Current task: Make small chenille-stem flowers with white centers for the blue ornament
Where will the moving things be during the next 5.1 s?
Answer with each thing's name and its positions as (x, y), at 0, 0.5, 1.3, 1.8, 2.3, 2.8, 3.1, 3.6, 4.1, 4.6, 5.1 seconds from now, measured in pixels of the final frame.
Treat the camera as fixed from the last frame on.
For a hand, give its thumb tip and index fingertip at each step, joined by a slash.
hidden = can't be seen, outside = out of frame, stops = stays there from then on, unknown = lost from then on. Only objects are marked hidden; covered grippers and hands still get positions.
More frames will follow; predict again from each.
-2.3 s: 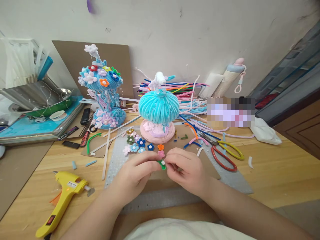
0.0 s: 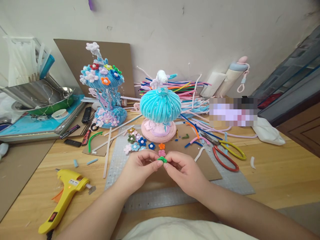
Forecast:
green chenille flower with white center: (162, 160) (164, 163) (163, 172) (163, 174) (163, 172) (163, 172) (162, 166) (162, 162) (163, 160) stops
left hand: (164, 163)/(163, 163) (163, 162)/(164, 157) (155, 169)/(163, 176) (156, 170)/(163, 178) (158, 169)/(162, 176) (157, 168)/(162, 176) (154, 166)/(162, 172) (153, 167)/(163, 172) (154, 168)/(163, 170) (159, 158)/(158, 162) (160, 159)/(157, 163)
right hand: (165, 163)/(168, 172) (165, 163)/(168, 170) (166, 171)/(166, 172) (168, 176)/(167, 176) (168, 172)/(167, 174) (168, 171)/(166, 172) (168, 161)/(168, 164) (164, 163)/(162, 164) (163, 163)/(162, 163) (161, 161)/(160, 158) (161, 160)/(163, 166)

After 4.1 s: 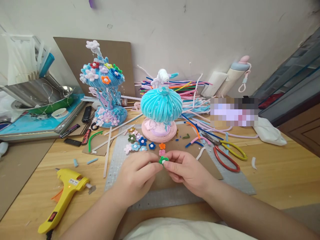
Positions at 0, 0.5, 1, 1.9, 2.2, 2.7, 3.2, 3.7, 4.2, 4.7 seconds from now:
green chenille flower with white center: (163, 160) (164, 158) (164, 158) (165, 160) (163, 158) (154, 155) stops
short white chenille stem: (201, 153) (201, 153) (201, 153) (201, 153) (201, 153) (201, 153) (201, 153) (188, 171) (162, 170) (167, 163)
left hand: (155, 168)/(164, 170) (160, 158)/(159, 162) (161, 159)/(158, 163) (163, 162)/(161, 166) (161, 159)/(158, 163) (150, 155)/(151, 158) (135, 143)/(135, 145) (149, 176)/(151, 175) (162, 170)/(165, 168) (153, 162)/(155, 166)
right hand: (163, 163)/(163, 163) (162, 160)/(161, 158) (162, 160)/(163, 165) (163, 162)/(166, 167) (163, 160)/(162, 164) (169, 151)/(165, 151) (172, 145)/(172, 149) (191, 167)/(191, 172) (164, 170)/(164, 174) (167, 165)/(171, 171)

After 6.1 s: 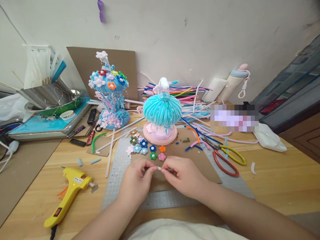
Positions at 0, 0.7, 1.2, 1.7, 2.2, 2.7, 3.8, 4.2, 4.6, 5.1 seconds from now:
short white chenille stem: (159, 168) (160, 170) (158, 163) (164, 159) (160, 163) (161, 163) (163, 166) (160, 161) (164, 165) (160, 162)
left hand: (155, 166)/(155, 171) (158, 170)/(158, 175) (152, 163)/(152, 166) (159, 155)/(160, 160) (158, 162)/(160, 165) (159, 166)/(159, 168) (159, 167)/(162, 169) (157, 160)/(159, 163) (160, 168)/(163, 170) (159, 160)/(159, 162)
right hand: (165, 171)/(166, 176) (164, 172)/(162, 175) (165, 166)/(163, 167) (170, 159)/(166, 161) (166, 163)/(162, 164) (167, 163)/(162, 163) (168, 168)/(164, 170) (167, 170)/(162, 172) (168, 163)/(163, 164) (167, 171)/(163, 176)

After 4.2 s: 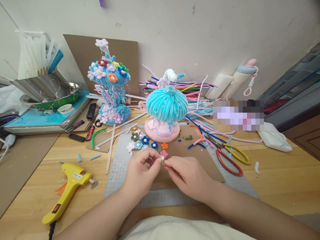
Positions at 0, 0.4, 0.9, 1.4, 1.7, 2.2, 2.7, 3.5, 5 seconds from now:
short white chenille stem: (162, 159) (167, 163) (163, 160) (174, 192) (172, 188) (173, 197) (169, 194) (164, 190) (160, 196)
left hand: (160, 158)/(162, 161) (163, 166)/(166, 168) (162, 158)/(162, 160) (163, 175)/(163, 177) (162, 188)/(170, 193) (166, 200)/(172, 204) (164, 203)/(172, 210) (165, 184)/(169, 187) (161, 195)/(166, 195)
right hand: (170, 168)/(164, 170) (171, 161)/(166, 162) (170, 169)/(166, 175) (172, 177)/(174, 188) (174, 193)/(174, 200) (176, 200)/(180, 213) (176, 205)/(184, 214) (171, 180)/(176, 186) (174, 195)/(175, 203)

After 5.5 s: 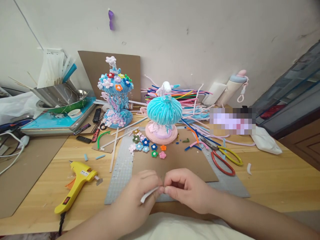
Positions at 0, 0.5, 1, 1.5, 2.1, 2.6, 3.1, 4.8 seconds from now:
short white chenille stem: (150, 193) (158, 172) (181, 171) (194, 164) (193, 166) (192, 168) (191, 168) (178, 155)
scissors with red and yellow handles: (218, 153) (218, 153) (218, 153) (218, 153) (218, 153) (218, 153) (218, 153) (205, 195)
left hand: (162, 187)/(162, 198) (164, 177)/(164, 174) (177, 169)/(177, 170) (187, 165)/(184, 164) (185, 168)/(182, 167) (187, 168)/(180, 169) (187, 168)/(180, 170) (180, 162)/(174, 164)
right hand: (163, 189)/(169, 196) (168, 178)/(171, 186) (177, 169)/(178, 170) (191, 163)/(190, 164) (186, 164)/(183, 166) (183, 167)/(182, 170) (184, 168)/(182, 171) (198, 204)/(212, 210)

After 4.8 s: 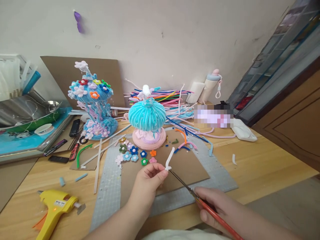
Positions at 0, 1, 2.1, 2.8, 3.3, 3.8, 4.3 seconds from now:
short white chenille stem: (170, 159) (185, 155) (185, 138) stops
scissors with red and yellow handles: (199, 199) (208, 185) (193, 153) stops
left hand: (170, 170)/(165, 172) (189, 160)/(185, 163) (101, 217)/(101, 228) (99, 222)/(105, 225) (97, 219)/(104, 220) (98, 221)/(105, 224) (97, 220)/(102, 223)
right hand: (194, 214)/(208, 216) (194, 181)/(202, 194) (197, 152)/(196, 146) (209, 147)/(209, 146) stops

